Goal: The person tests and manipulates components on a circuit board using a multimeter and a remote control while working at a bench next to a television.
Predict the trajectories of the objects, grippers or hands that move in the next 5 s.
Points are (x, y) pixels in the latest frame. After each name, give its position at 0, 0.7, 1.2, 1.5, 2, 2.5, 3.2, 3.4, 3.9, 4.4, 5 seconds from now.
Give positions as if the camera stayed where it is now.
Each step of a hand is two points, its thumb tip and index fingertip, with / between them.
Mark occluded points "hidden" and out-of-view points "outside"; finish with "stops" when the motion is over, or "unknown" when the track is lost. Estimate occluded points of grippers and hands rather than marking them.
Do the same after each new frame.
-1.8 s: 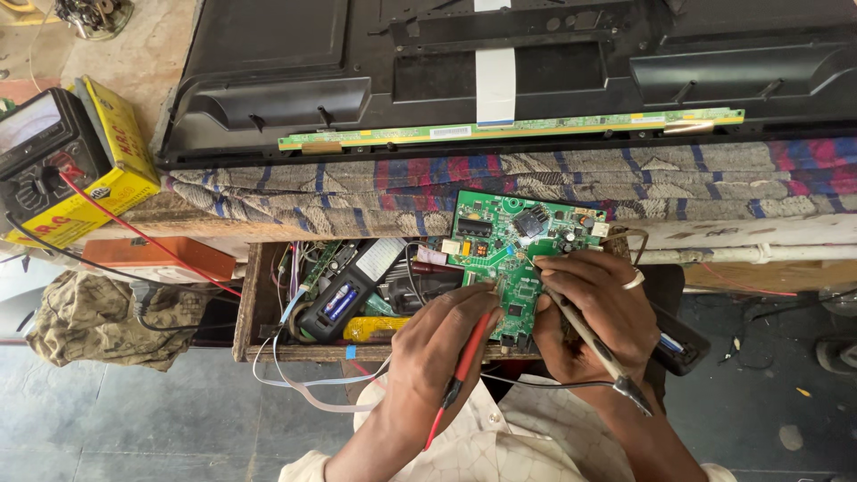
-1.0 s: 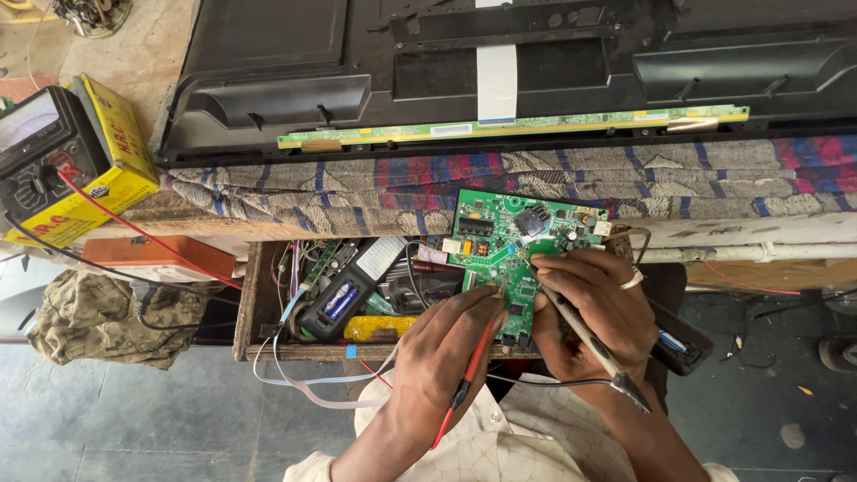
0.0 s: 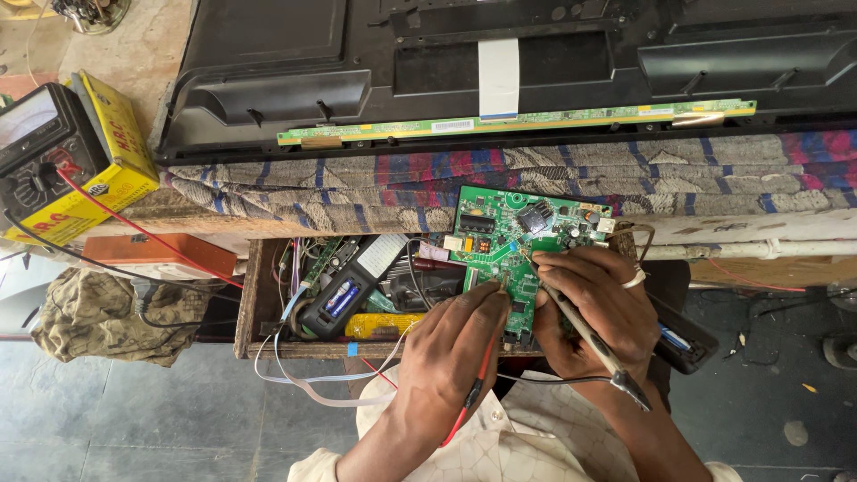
red multimeter probe: (482, 370) (445, 297) (430, 302) (442, 279) (470, 271) (477, 269) (478, 269) (480, 269) (482, 268) (483, 280) (495, 278)
beige multimeter probe with black lead: (588, 333) (590, 334) (590, 334) (589, 334) (591, 333) (589, 332) (588, 331) (588, 330) (590, 332) (595, 331) (597, 317)
left hand: (498, 325)/(501, 294) (499, 295)/(488, 275) (480, 286)/(475, 271) (493, 283)/(492, 268) (503, 275)/(497, 264) (509, 275)/(499, 262) (509, 274)/(500, 262) (508, 274)/(499, 263) (511, 273)/(500, 263) (513, 283)/(509, 268) (503, 290)/(498, 276)
right hand: (543, 283)/(543, 269) (542, 283)/(545, 270) (541, 281)/(546, 269) (542, 281)/(545, 268) (544, 281)/(547, 268) (543, 279)/(547, 267) (543, 278)/(547, 267) (543, 280)/(546, 267) (545, 280)/(548, 267) (551, 284)/(557, 270) (554, 283)/(563, 260)

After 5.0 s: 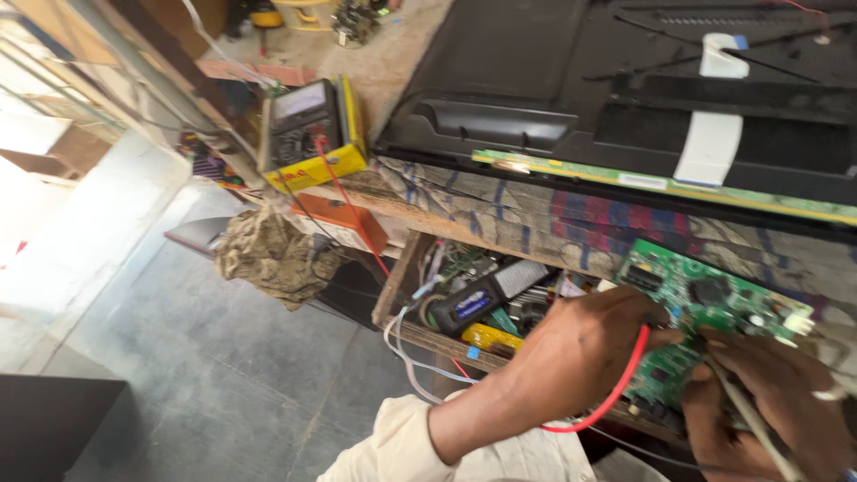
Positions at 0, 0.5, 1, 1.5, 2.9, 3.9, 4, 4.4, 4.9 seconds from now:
red multimeter probe: (652, 329) (636, 315) (634, 313) (642, 318) (667, 313) (589, 438) (591, 436) stops
beige multimeter probe with black lead: (750, 414) (755, 425) (745, 420) (746, 423) (751, 391) (747, 408) stops
left hand: (659, 344)/(655, 329) (669, 331)/(658, 318) (668, 326)/(656, 317) (671, 330)/(656, 322) (677, 336)/(652, 322) (627, 384)/(652, 353) (629, 384)/(652, 352) (633, 384)/(651, 352) (626, 379)/(649, 349)
right hand: (702, 361)/(723, 341) (703, 349)/(713, 340) (698, 349)/(707, 339) (699, 353)/(706, 341) (704, 351)/(729, 339) (697, 341)/(710, 329) stops

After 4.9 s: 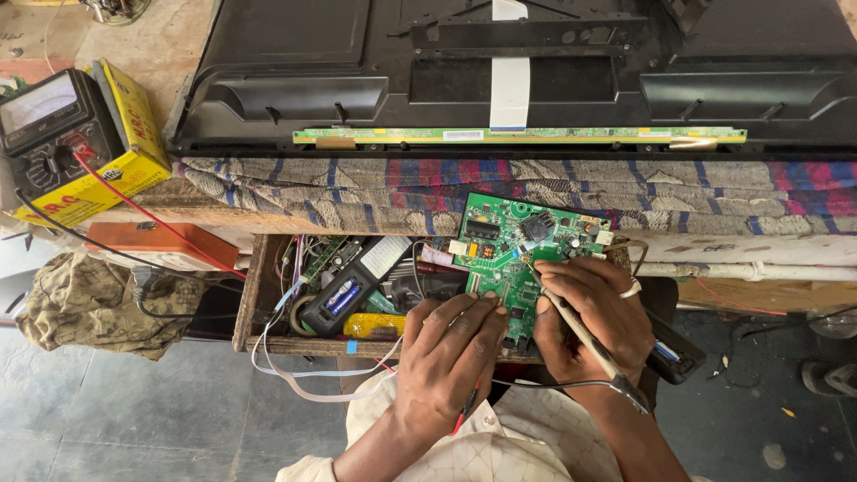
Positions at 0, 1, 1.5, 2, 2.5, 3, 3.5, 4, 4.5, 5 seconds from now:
red multimeter probe: (470, 400) (472, 396) (472, 397) (474, 395) (469, 407) (476, 392) (466, 396) (470, 383) (471, 382) (466, 407)
beige multimeter probe with black lead: (587, 336) (585, 336) (586, 337) (586, 337) (586, 336) (587, 307) (581, 331) stops
right hand: (542, 291)/(546, 277) (540, 290)/(545, 276) (538, 291)/(545, 277) (539, 290)/(545, 278) (543, 291)/(548, 278) (554, 287)/(565, 272) (538, 289)/(545, 277) (539, 291)/(543, 277) (538, 291)/(542, 274) (544, 295)/(550, 279)

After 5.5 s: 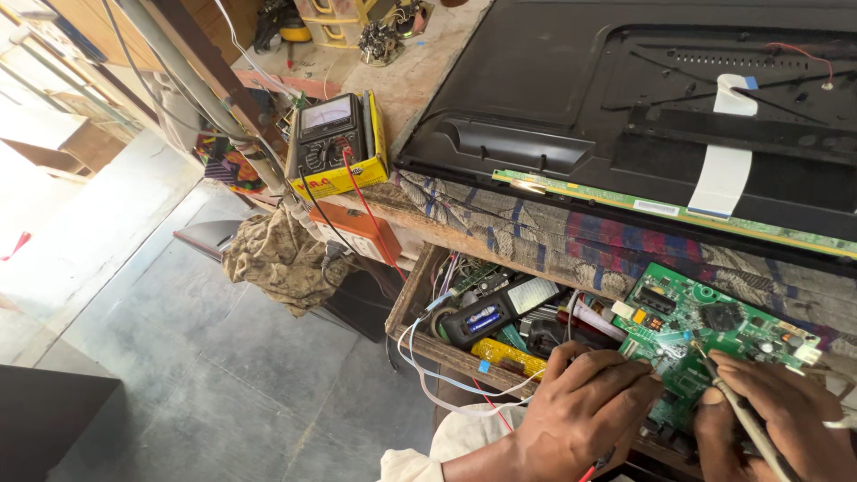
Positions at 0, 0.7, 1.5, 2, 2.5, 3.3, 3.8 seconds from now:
beige multimeter probe with black lead: (750, 426) (758, 459) (752, 421) (756, 421) (765, 432) (749, 453) (750, 453)
right hand: (711, 393)/(730, 372) (705, 386)/(718, 375) (712, 377)/(731, 354) (713, 380)/(731, 356) (718, 385)/(734, 364) (702, 382)/(712, 369) (702, 381)/(712, 369)

